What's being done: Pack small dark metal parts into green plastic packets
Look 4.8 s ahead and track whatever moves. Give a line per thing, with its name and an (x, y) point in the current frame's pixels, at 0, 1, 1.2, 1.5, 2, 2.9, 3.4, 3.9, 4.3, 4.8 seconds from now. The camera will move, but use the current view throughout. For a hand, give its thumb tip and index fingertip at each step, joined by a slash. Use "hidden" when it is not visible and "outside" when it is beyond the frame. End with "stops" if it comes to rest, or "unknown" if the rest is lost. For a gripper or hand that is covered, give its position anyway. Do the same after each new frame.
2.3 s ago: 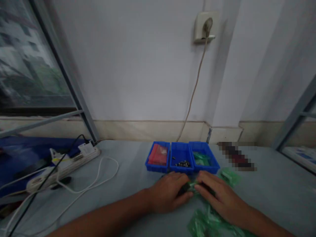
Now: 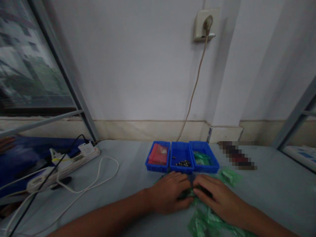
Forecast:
small green plastic packet: (191, 194) (191, 193) (191, 193) (190, 193) (192, 196) (191, 194) (193, 193) (192, 190) (192, 185) (191, 180)
left hand: (192, 203)/(190, 194) (192, 203)/(190, 193) (192, 203)/(190, 193) (192, 203)/(191, 194) (193, 204)/(191, 195) (193, 204)/(191, 195) (193, 204)/(191, 195) (192, 199)/(189, 194) (192, 196)/(190, 185) (191, 188)/(185, 192)
right hand: (193, 190)/(195, 195) (193, 191)/(195, 194) (193, 191)/(195, 195) (194, 191)/(195, 195) (194, 193)/(196, 197) (194, 193)/(195, 196) (199, 184)/(198, 187) (195, 188)/(196, 192) (198, 183)/(197, 187) (196, 182)/(196, 183)

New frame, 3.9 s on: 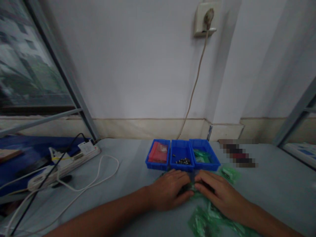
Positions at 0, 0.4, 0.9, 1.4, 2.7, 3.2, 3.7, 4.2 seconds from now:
small green plastic packet: (192, 187) (192, 182) (191, 177) (191, 179) (191, 178) (191, 181) (190, 184) (191, 185)
left hand: (192, 196)/(189, 191) (192, 193)/(190, 182) (191, 185)/(185, 189) (192, 187)/(188, 183) (187, 186)/(189, 182) (190, 186)/(190, 181) (188, 177)/(183, 183) (190, 176)/(185, 187)
right hand: (195, 185)/(196, 189) (198, 181)/(197, 184) (196, 179)/(196, 181) (195, 182)/(197, 188) (199, 180)/(194, 177) (196, 178)/(194, 179) (198, 179)/(196, 183) (197, 186)/(193, 185)

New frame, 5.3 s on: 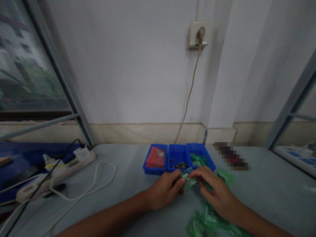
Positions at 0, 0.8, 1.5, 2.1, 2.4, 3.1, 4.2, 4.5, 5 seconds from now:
small green plastic packet: (188, 179) (192, 176) (201, 163) (198, 162) (198, 162) (198, 162) hidden hidden hidden
small green plastic packet: hidden hidden hidden hidden (186, 190) (187, 189) (186, 177) stops
left hand: (186, 179)/(183, 189) (185, 185)/(188, 181) (184, 186)/(179, 188) (183, 192)/(183, 190) (186, 200)/(186, 194) (186, 195)/(184, 195) (187, 184)/(186, 186) (189, 183)/(187, 188) (187, 181)/(183, 184)
right hand: (199, 183)/(190, 180) (196, 175)/(194, 174) (208, 160)/(205, 154) (201, 167)/(199, 162) (198, 181)/(194, 180) (195, 178)/(194, 183) (194, 177)/(198, 185) (191, 180)/(197, 189) (192, 181)/(198, 187)

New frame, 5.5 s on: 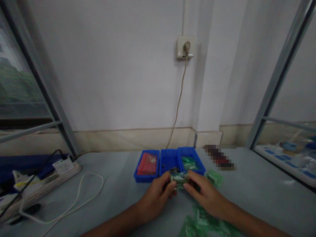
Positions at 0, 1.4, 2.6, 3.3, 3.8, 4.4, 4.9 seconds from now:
small green plastic packet: (179, 180) (180, 179) (182, 185) (180, 184) (180, 187) (179, 183) (181, 184)
left hand: (178, 182)/(176, 190) (174, 187)/(184, 188) (175, 184)/(173, 191) (173, 183)/(174, 188) (175, 187)/(175, 191) (172, 184)/(176, 173) (173, 190)/(182, 179)
right hand: (184, 183)/(189, 190) (188, 180)/(184, 180) (191, 183)/(184, 184) (185, 182)/(185, 186) (185, 182)/(189, 191) (187, 180)/(183, 176) (190, 178)/(184, 181)

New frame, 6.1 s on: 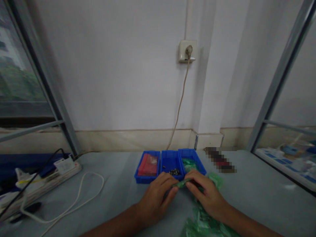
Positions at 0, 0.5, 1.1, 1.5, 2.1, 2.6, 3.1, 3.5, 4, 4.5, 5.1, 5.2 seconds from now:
left hand: (177, 189)/(182, 189) (177, 189)/(182, 193) (178, 190)/(182, 188) (177, 187)/(180, 191) (174, 190)/(183, 184) (177, 188)/(179, 190) (175, 188)/(178, 186) (174, 187)/(177, 188) (174, 190)/(184, 185) (173, 189)/(183, 182) stops
right hand: (186, 183)/(184, 185) (188, 184)/(186, 187) (187, 185)/(186, 189) (185, 188)/(185, 190) (187, 182)/(186, 185) (186, 185)/(185, 191) (185, 186)/(184, 189) (184, 189)/(183, 190) (186, 185)/(183, 184) (186, 186)/(182, 175) stops

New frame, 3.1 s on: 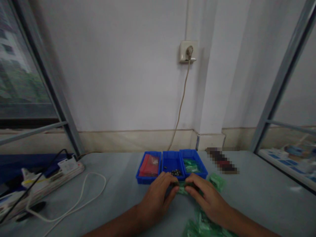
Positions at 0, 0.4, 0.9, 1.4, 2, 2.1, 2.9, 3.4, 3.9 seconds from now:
small green plastic packet: (182, 188) (181, 186) (183, 183) (183, 182) (182, 182) (183, 182) (181, 191) (185, 188) (182, 189)
left hand: (177, 189)/(179, 187) (175, 188)/(178, 189) (176, 190)/(185, 185) (175, 190)/(184, 182) (176, 189)/(184, 183) (176, 189)/(183, 183) (183, 195)/(181, 193) (177, 190)/(182, 181) (175, 187)/(180, 184)
right hand: (186, 187)/(185, 190) (185, 189)/(185, 191) (187, 186)/(184, 184) (188, 186)/(184, 176) (188, 186)/(183, 174) (189, 186)/(184, 174) (187, 189)/(183, 192) (188, 182)/(187, 181) (188, 186)/(184, 188)

